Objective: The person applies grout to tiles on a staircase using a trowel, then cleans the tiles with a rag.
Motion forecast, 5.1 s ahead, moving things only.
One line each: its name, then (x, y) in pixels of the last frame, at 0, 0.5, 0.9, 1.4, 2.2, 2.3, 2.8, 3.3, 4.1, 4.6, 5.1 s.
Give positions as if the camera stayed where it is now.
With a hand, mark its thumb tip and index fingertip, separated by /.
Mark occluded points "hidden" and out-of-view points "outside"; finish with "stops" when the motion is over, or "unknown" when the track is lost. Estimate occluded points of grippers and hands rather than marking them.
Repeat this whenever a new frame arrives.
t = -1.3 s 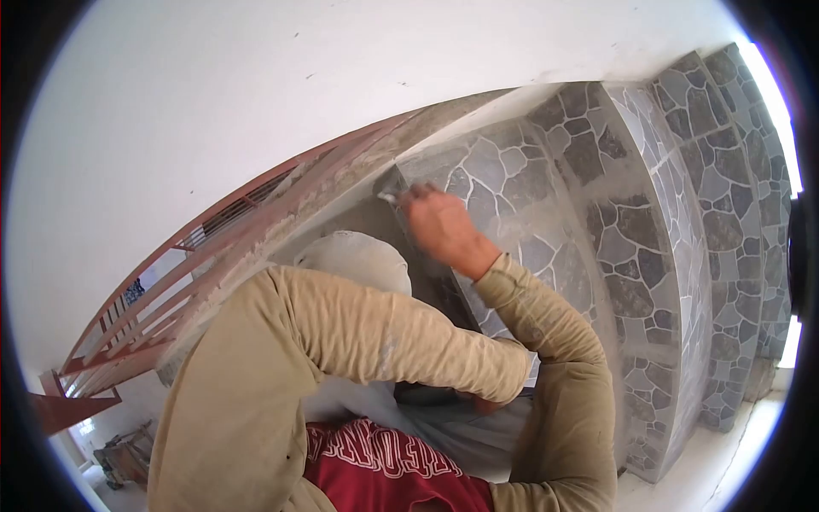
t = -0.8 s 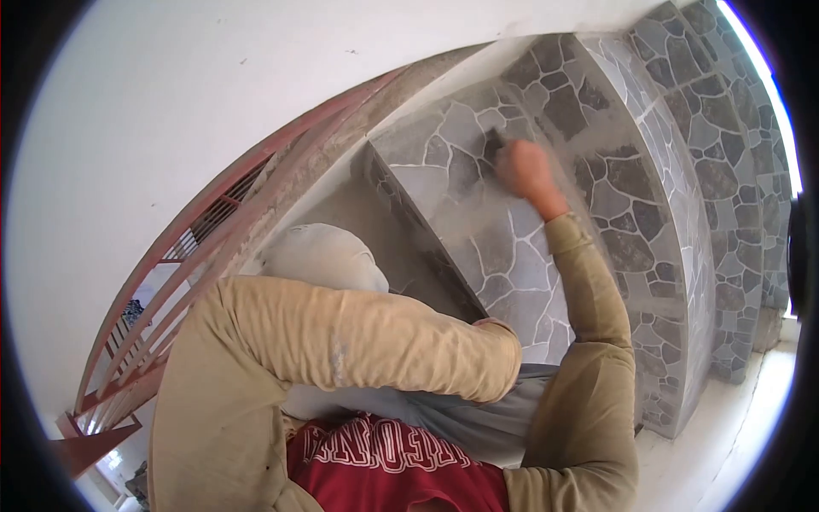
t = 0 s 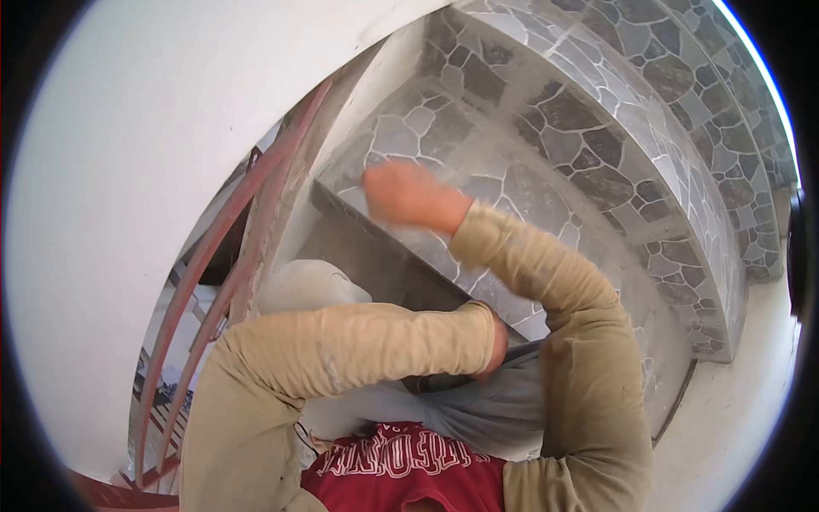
flat metal grout scraper with pale handle: (554, 102) (725, 88) (719, 78) (686, 74) (726, 98) (725, 86) hidden hidden (672, 53) (653, 128) (655, 133)
crumpled gray and white rag: hidden (449, 102) (438, 92) (360, 186) (474, 113) (533, 175) (375, 136) (401, 164) (534, 170) (497, 138) (485, 141)
left hand: (471, 370)/(470, 358) (435, 110)/(441, 93) (426, 101)/(447, 91) (349, 183)/(365, 168) (477, 130)/(489, 119) (520, 175)/(538, 177) (343, 168)/(375, 147) (388, 197)/(410, 183) (522, 175)/(527, 161) (506, 163)/(507, 147) (510, 160)/(504, 138)

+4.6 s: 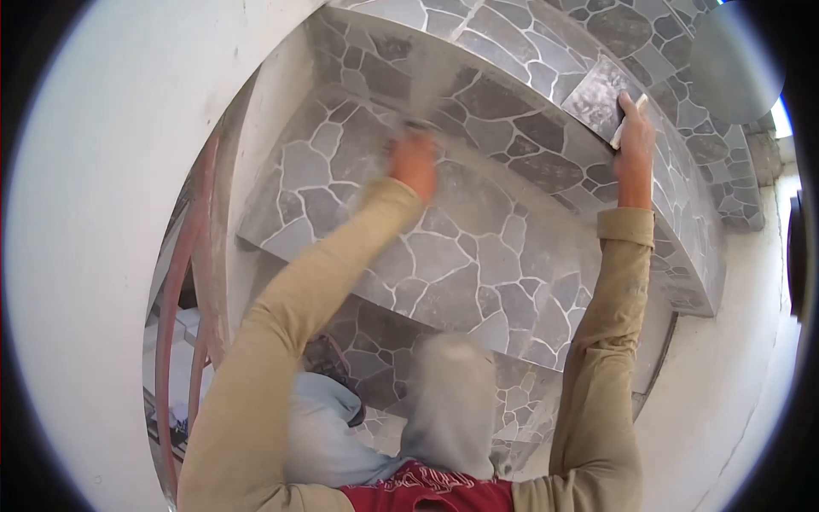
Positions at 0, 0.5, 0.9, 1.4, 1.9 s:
flat metal grout scraper with pale handle: (603, 101) (605, 109) (607, 113) (611, 115) (609, 109)
crumpled gray and white rag: (415, 138) (402, 144) (554, 215) (574, 314) (405, 141)
left hand: (429, 165)/(428, 145) (435, 158)/(423, 136) (544, 234)/(556, 206) (556, 321)/(573, 296) (440, 148)/(432, 136)

